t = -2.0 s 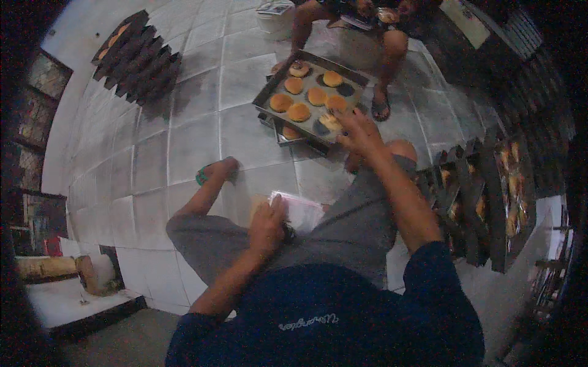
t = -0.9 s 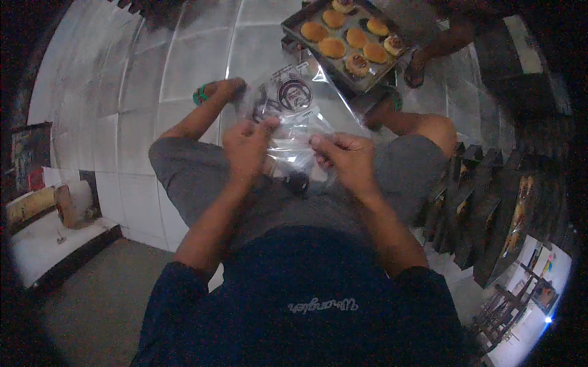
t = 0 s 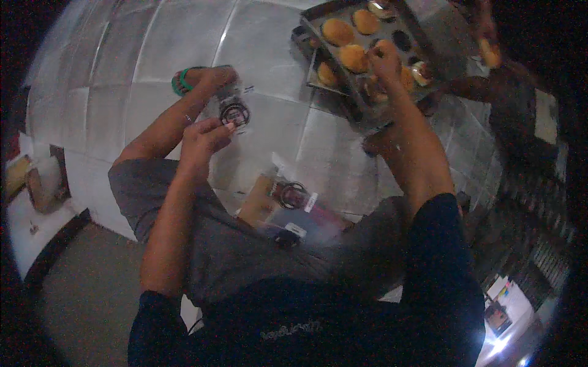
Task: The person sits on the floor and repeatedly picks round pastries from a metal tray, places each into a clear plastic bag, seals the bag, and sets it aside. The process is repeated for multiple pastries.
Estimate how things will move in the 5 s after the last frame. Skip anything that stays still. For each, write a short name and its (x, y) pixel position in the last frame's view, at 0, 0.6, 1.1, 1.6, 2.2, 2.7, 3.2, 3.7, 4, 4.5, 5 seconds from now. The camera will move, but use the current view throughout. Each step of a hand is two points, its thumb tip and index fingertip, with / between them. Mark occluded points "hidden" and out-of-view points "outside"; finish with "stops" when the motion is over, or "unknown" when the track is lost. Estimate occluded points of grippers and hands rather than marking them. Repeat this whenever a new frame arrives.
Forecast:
round golden bun: (337, 32) (337, 42) (360, 52) (350, 156) (341, 190) (273, 199) (345, 192) (349, 217) (339, 184) (378, 239) (370, 220)
round golden bun: (355, 58) (363, 78) (379, 62) stops
clear plastic bag with logo: (231, 115) (250, 121) (249, 112) (226, 109) (308, 154) (275, 182) (330, 191) (337, 219) (336, 216) (377, 232) (371, 213)
left hand: (228, 125)/(229, 129) (244, 127)/(241, 137) (243, 116)/(242, 127) (219, 115)/(231, 132) (331, 261)/(304, 195) (250, 224)/(288, 196) (258, 246)/(291, 220) (322, 305)/(399, 262) (327, 278)/(406, 246) (386, 259)/(379, 237) (406, 228)/(399, 227)
right hand: (361, 51)/(366, 55) (347, 64)/(349, 58) (371, 73)/(372, 67) (368, 173)/(370, 145) (376, 259)/(370, 233) (301, 284)/(312, 258) (359, 271)/(367, 264) (311, 330)/(321, 322) (309, 348)/(315, 342) (401, 282)/(405, 262) (430, 251)/(426, 246)

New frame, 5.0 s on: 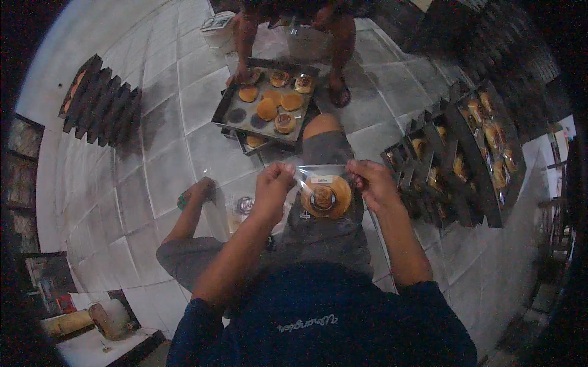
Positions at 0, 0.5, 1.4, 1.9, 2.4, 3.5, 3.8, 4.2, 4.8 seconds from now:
round golden bun: (325, 197) (343, 220) (236, 119) stops
round golden bun: (266, 109) (266, 109) (266, 109) (266, 109) (266, 109) (209, 188) (232, 181) (220, 217) (228, 201)
clear plastic bag with logo: (323, 193) (343, 220) (236, 119) stops
clear plastic bag with logo: (244, 206) (244, 206) (256, 217) (222, 178) (227, 184) (209, 183) (203, 181) (223, 197) (241, 211)
left hand: (290, 167)/(292, 172) (312, 236)/(304, 234) (241, 219)/(239, 211) (208, 186)/(209, 186) (221, 181)/(223, 188) (188, 188)/(213, 184) (212, 196)/(226, 186) (207, 220)/(218, 199) (244, 225)/(252, 227)
right hand: (353, 166)/(351, 168) (360, 223)/(360, 221) (255, 214)/(248, 198) (223, 168)/(236, 172) (244, 104)/(244, 97) (217, 195)/(227, 175) (240, 177)/(242, 168) (237, 235)/(225, 204) (245, 201)/(244, 192)

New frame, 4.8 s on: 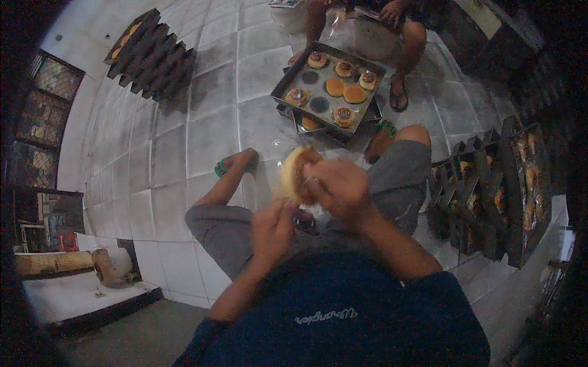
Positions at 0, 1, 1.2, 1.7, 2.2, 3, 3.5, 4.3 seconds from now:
round golden bun: (300, 174) (318, 173) (322, 176) (376, 205) (372, 193) (366, 215) (331, 100) (315, 111)
clear plastic bag with logo: (296, 188) (319, 183) (323, 187) (374, 194) (371, 183) (365, 213) (331, 100) (315, 111)
left hand: (300, 202)/(304, 206) (286, 157)/(321, 156) (287, 163)/(332, 161) (365, 175)/(364, 175) (353, 159)/(349, 166) (349, 214)/(348, 207) (302, 208)/(304, 197) (305, 224)/(299, 221)
right hand: (310, 179)/(310, 170) (309, 252)/(311, 243) (355, 229)/(359, 207) (409, 190)/(408, 188) (412, 174)/(410, 178) (408, 215)/(410, 204) (339, 107)/(337, 82) (318, 220)/(321, 211)

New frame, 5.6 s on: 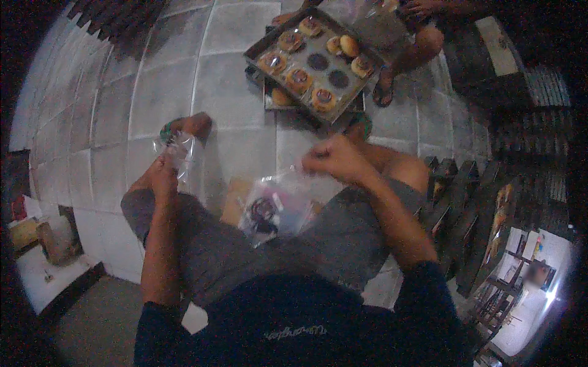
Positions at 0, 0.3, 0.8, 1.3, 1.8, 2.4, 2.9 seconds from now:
round golden bun: (273, 62) (273, 62) (273, 62) (273, 62) (273, 62) (273, 62) (252, 53)
round golden bun: (298, 80) (298, 80) (298, 80) (298, 80) (298, 80) (298, 80) (284, 75)
round golden bun: (349, 46) (349, 46) (360, 53) (244, 112) (279, 142) (208, 162) (200, 157)
clear plastic bag with logo: (273, 62) (273, 62) (273, 62) (273, 62) (273, 62) (273, 62) (252, 53)
clear plastic bag with logo: (298, 80) (298, 80) (298, 80) (298, 80) (298, 80) (298, 80) (284, 75)
clear plastic bag with logo: (176, 151) (214, 149) (224, 146) (188, 125) (225, 157) (209, 142) (198, 140)
square metal baking tray: (312, 64) (312, 64) (312, 64) (312, 64) (312, 64) (314, 66) (300, 64)
left hand: (173, 158)/(174, 158) (209, 153)/(208, 157) (216, 151)/(213, 160) (184, 132)/(195, 129) (262, 161)/(256, 148) (177, 149)/(214, 140) (172, 146)/(202, 135)
right hand: (308, 158)/(311, 143) (340, 75)/(343, 80) (358, 50)/(362, 56) (252, 133)/(259, 104) (306, 160)/(291, 147) (344, 97)/(353, 103) (334, 113)/(329, 114)

